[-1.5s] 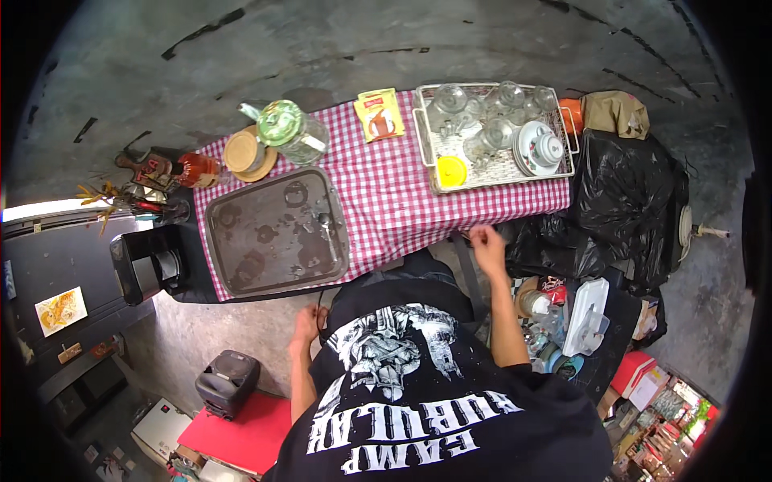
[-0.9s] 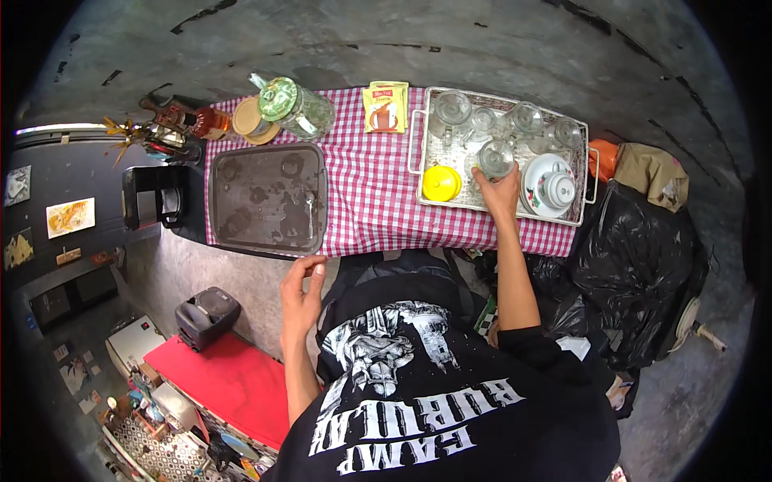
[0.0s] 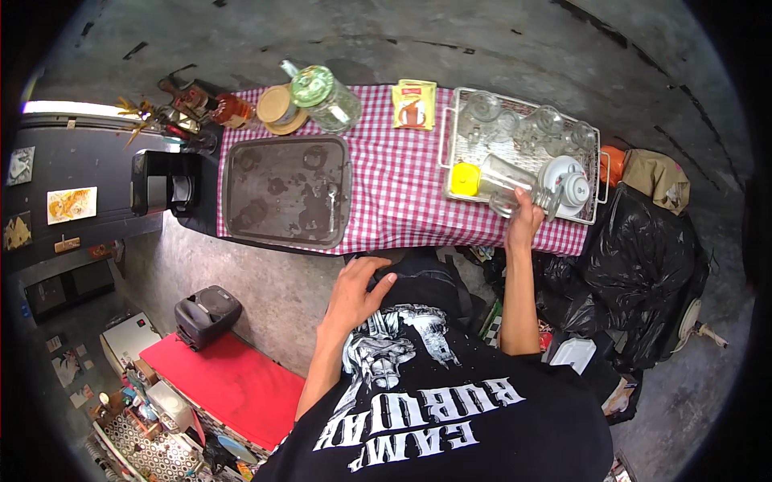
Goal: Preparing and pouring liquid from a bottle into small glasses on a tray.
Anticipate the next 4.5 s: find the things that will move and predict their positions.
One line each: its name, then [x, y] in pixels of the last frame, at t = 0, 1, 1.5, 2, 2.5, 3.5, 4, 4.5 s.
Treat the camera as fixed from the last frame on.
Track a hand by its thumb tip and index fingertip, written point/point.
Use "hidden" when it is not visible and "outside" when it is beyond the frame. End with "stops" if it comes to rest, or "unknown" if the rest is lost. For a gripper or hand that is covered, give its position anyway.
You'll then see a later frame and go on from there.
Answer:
clear footed glass mug: [516, 184] [297, 291] [248, 266] [235, 188] [246, 160] stops
left hand: [393, 276]/[386, 261] [289, 317]/[263, 294] [261, 275]/[234, 248] [241, 201]/[226, 173] [249, 177]/[240, 147] [258, 172]/[249, 134] [257, 171]/[251, 141] [257, 168]/[250, 141]
right hand: [516, 188]/[515, 183] [306, 277]/[288, 290] [357, 255]/[353, 258] [356, 265]/[360, 257] [342, 285]/[354, 276] [320, 281]/[334, 273] stops

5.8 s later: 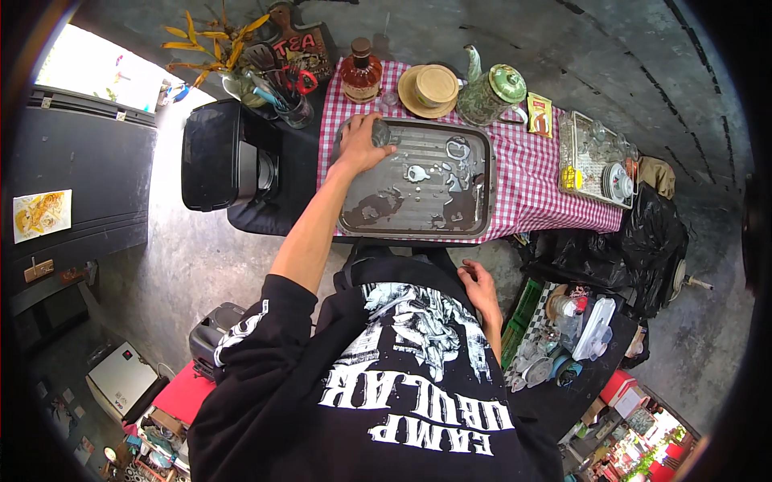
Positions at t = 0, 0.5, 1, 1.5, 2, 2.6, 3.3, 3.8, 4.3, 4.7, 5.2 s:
clear footed glass mug: [595, 136] [595, 136] [595, 136] [595, 136] [581, 131] [598, 153] [463, 201] [479, 184] [472, 141] stops
left hand: [392, 149]/[379, 115] [397, 168]/[377, 127] [404, 232]/[394, 209] [492, 240]/[487, 216] [508, 246]/[503, 223] [498, 234]/[491, 217] [461, 223]/[435, 189] [466, 214]/[454, 171] [382, 165]/[362, 132] [376, 157]/[355, 122] [380, 149]/[363, 115]
right hand: [461, 270]/[465, 260] [467, 274]/[473, 264] [510, 226]/[509, 216] [575, 157]/[572, 153] [565, 136]/[555, 141] [580, 163]/[574, 166] [472, 219]/[479, 191] [462, 205]/[468, 174] [459, 157]/[475, 124] [458, 160]/[473, 128] [459, 163]/[471, 130]

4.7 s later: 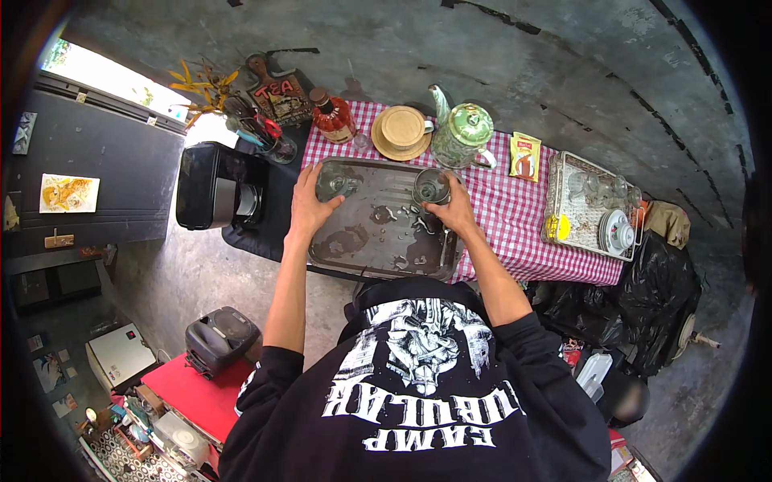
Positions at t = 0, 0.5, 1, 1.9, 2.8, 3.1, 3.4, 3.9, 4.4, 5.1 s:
left hand: [339, 198]/[321, 164] [343, 190]/[329, 157] [343, 192]/[328, 160] [345, 192]/[328, 167] [345, 192]/[327, 168] [350, 192]/[327, 161] [355, 218]/[322, 188] [367, 265]/[361, 245] [373, 262]/[373, 242] [475, 280]/[469, 261]
right hand: [425, 203]/[446, 170] [426, 206]/[443, 173] [425, 207]/[444, 173] [424, 209]/[443, 175] [423, 207]/[443, 176] [432, 212]/[458, 179] [445, 264]/[456, 240] [459, 272]/[463, 260] [470, 302]/[476, 292] [567, 228]/[573, 220]

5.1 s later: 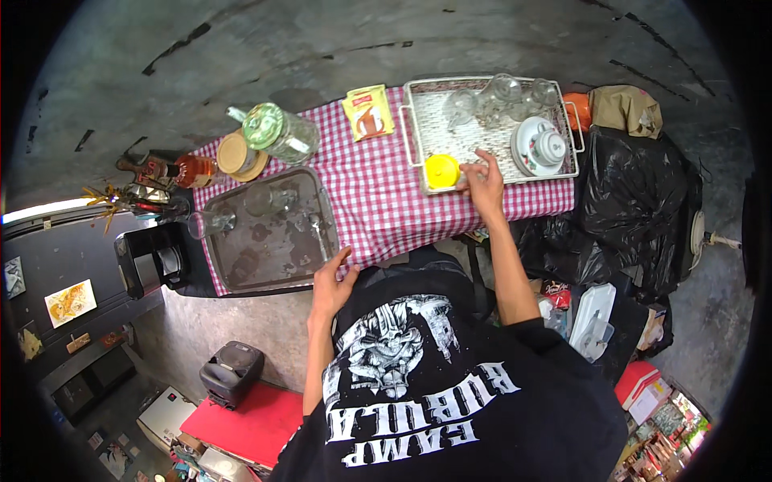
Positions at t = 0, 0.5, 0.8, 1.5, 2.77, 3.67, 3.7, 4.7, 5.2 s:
clear footed glass mug: [499, 95] [503, 101] [498, 131] [255, 292] [220, 277] [212, 278] [213, 278] stops
left hand: [355, 267]/[346, 248] [391, 263]/[377, 243] [392, 266]/[378, 245] [282, 281]/[294, 262] [243, 282]/[228, 254] stops
right hand: [464, 167]/[475, 153] [490, 117]/[486, 122] [505, 137]/[496, 139] [307, 298]/[308, 286] [257, 270]/[259, 254] [239, 282]/[233, 250] stops

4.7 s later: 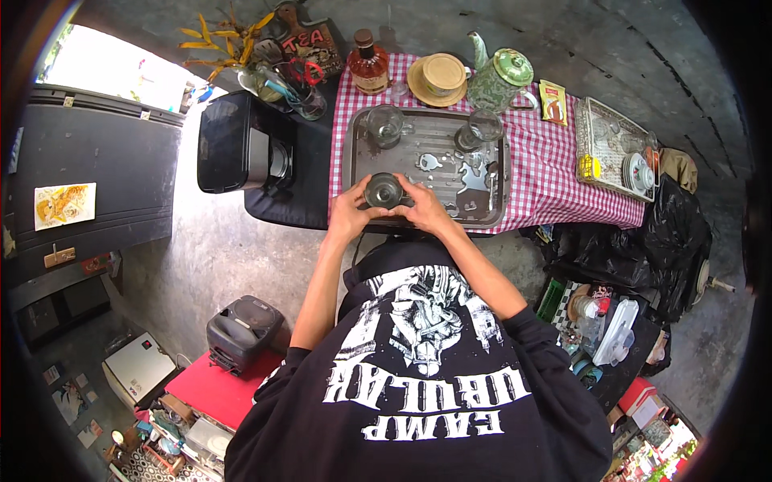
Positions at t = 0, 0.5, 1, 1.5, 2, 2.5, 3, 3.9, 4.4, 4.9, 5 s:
clear footed glass mug: [643, 143] [643, 143] [643, 143] [643, 143] [643, 143] [643, 143] [635, 140] [492, 200] [479, 198] stops
left hand: [386, 212]/[369, 175] [387, 211]/[372, 175] [383, 212]/[368, 177] [399, 202]/[384, 167] [566, 209]/[566, 187] [589, 207]/[584, 188] [590, 204]/[585, 186] [493, 217]/[473, 188] [477, 215]/[468, 181] stops
right hand: [389, 213]/[395, 173] [390, 212]/[396, 173] [387, 213]/[392, 172] [458, 200]/[462, 177] [608, 174]/[605, 170] [619, 136]/[610, 136] [627, 146]/[616, 143] [505, 213]/[502, 196] [488, 206]/[488, 195] [489, 207]/[486, 196] [494, 204]/[488, 192]

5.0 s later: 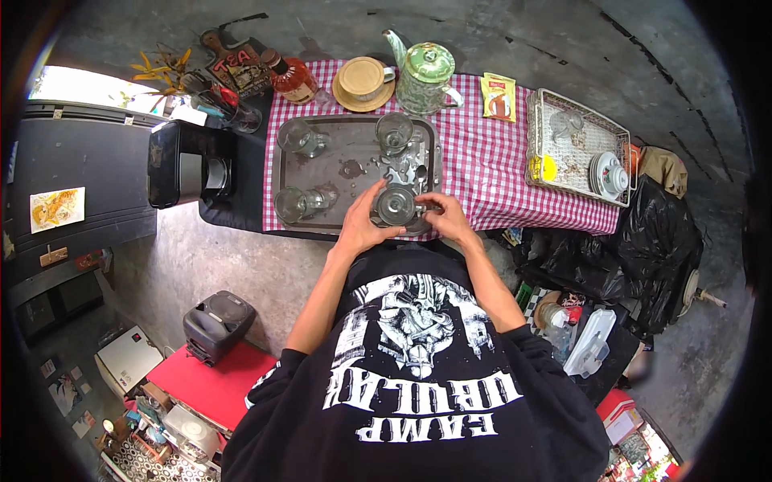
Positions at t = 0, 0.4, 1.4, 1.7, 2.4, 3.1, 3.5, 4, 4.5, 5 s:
metal spoon: [421, 183] [420, 188] [455, 183] [482, 188] [488, 181] stops
right hand: [424, 210]/[418, 197] [432, 177]/[432, 167] [464, 160]/[466, 160] [487, 165]/[489, 165] [472, 183]/[477, 172] [420, 213]/[418, 200] [421, 212]/[418, 199] [422, 213]/[420, 198] [429, 228]/[428, 213] [433, 226]/[432, 213]

